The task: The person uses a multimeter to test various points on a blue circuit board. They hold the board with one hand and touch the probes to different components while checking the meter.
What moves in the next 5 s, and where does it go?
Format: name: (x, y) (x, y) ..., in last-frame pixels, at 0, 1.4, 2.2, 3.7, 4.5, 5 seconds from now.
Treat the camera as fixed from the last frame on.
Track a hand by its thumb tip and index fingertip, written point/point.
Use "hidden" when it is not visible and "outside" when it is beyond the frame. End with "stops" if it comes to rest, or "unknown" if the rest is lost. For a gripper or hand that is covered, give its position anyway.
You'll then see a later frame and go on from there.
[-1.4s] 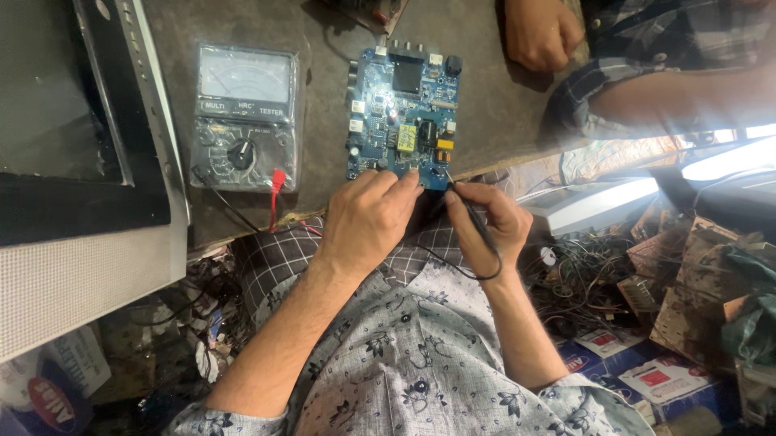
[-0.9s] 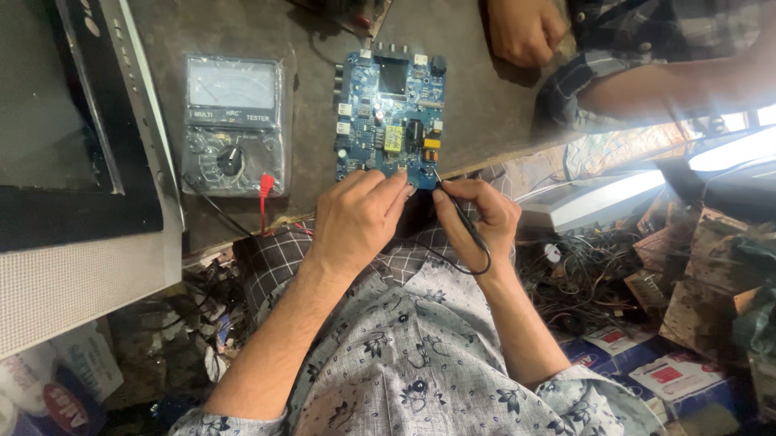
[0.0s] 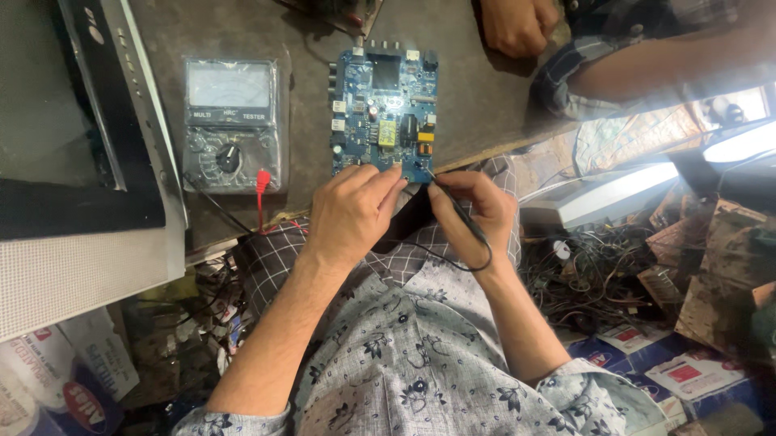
black multimeter probe: (453, 203) (467, 146) (466, 146) (465, 145) (465, 145) (459, 148)
right hand: (437, 188)/(445, 180) (442, 153)/(455, 140) (441, 152)/(454, 145) (438, 150)/(451, 144) (435, 153)/(448, 145) (432, 153)/(444, 145)

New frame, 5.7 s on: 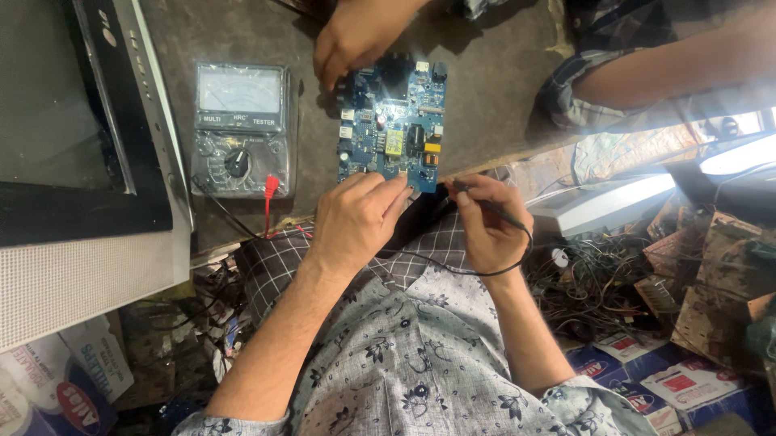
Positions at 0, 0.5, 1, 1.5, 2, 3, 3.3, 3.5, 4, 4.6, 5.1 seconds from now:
black multimeter probe: (487, 206) (477, 200) (466, 205) (452, 213) (453, 208) (463, 205) (475, 189) (478, 181) (484, 177) (486, 179) (487, 192)
left hand: (409, 196)/(404, 180) (408, 194)/(404, 178) (401, 193)/(398, 179) (387, 193)/(384, 178) (387, 191)/(383, 177) (398, 192)/(395, 177) (399, 193)/(397, 177) (400, 192)/(399, 179) (399, 197)/(397, 183) stops
right hand: (463, 197)/(473, 192) (455, 194)/(464, 189) (445, 197)/(456, 194) (430, 204)/(439, 203) (430, 199)/(438, 196) (439, 198)/(448, 193) (452, 187)/(462, 180) (452, 181)/(462, 174) (458, 179)/(468, 173) (461, 180)/(472, 174) (471, 192)/(473, 183)

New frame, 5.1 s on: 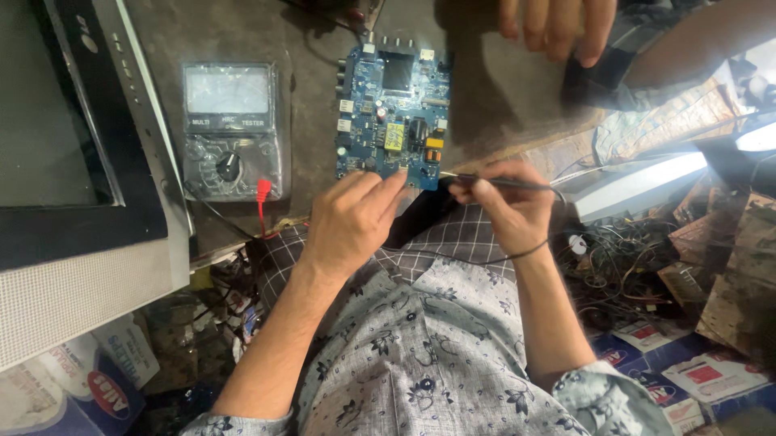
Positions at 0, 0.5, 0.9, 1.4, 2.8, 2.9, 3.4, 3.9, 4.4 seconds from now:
blue circuit board: (393, 117) (394, 117) (395, 120) (404, 119) (392, 134) stops
black multimeter probe: (497, 182) (481, 180) (485, 180) (509, 161) (466, 215) (463, 216) (467, 220) (475, 209) (472, 206)
red multimeter probe: hidden (360, 185) (387, 202) (393, 186) (407, 215) (406, 218) (410, 224) (411, 227) (409, 239)
left hand: (404, 194)/(402, 173) (360, 190)/(348, 186) (385, 207)/(370, 203) (392, 200)/(383, 191) (396, 214)/(397, 209) (398, 217)/(398, 212) (402, 224)/(401, 221) (412, 236)/(401, 223) (403, 246)/(401, 234)
right hand: (480, 182)/(482, 173) (438, 203)/(463, 175) (450, 187)/(467, 168) (480, 163)/(487, 149) (413, 226)/(430, 207) (410, 227)/(424, 210) (421, 224)/(430, 218) (436, 218)/(444, 214) (441, 226)/(445, 222)

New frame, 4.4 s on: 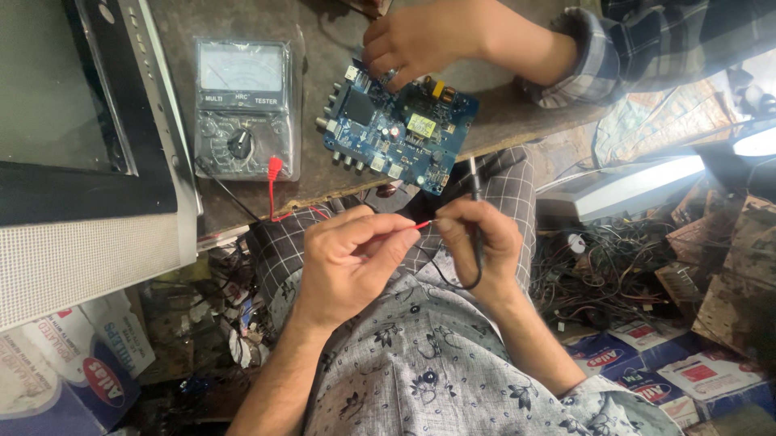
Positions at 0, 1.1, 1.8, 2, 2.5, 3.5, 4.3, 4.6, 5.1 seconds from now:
blue circuit board: (400, 122) (397, 120) (376, 128) stops
black multimeter probe: (477, 197) (468, 213) (485, 184) stops
red multimeter probe: (415, 226) (385, 167) (416, 142) (414, 147) (413, 146) (426, 145) stops
left hand: (408, 232)/(407, 221) (387, 169)/(377, 164) (415, 149)/(412, 141) (414, 151)/(409, 145) (413, 150)/(409, 143) (426, 148)/(420, 147) stops
right hand: (444, 217)/(449, 212) (431, 221)/(438, 211) (447, 195)/(453, 180) (445, 195)/(453, 179) (443, 195)/(450, 180) (473, 180)/(488, 172) (463, 175)/(475, 171) stops

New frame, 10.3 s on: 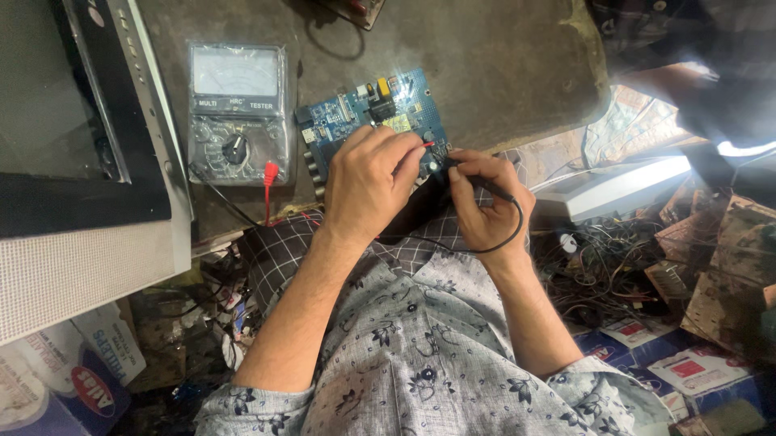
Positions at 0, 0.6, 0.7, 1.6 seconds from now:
red multimeter probe: (427, 145) (426, 146) (427, 146) (330, 181)
left hand: (421, 149)/(419, 142) (422, 151)/(418, 143) (421, 152)/(417, 144) (337, 182)/(329, 177)

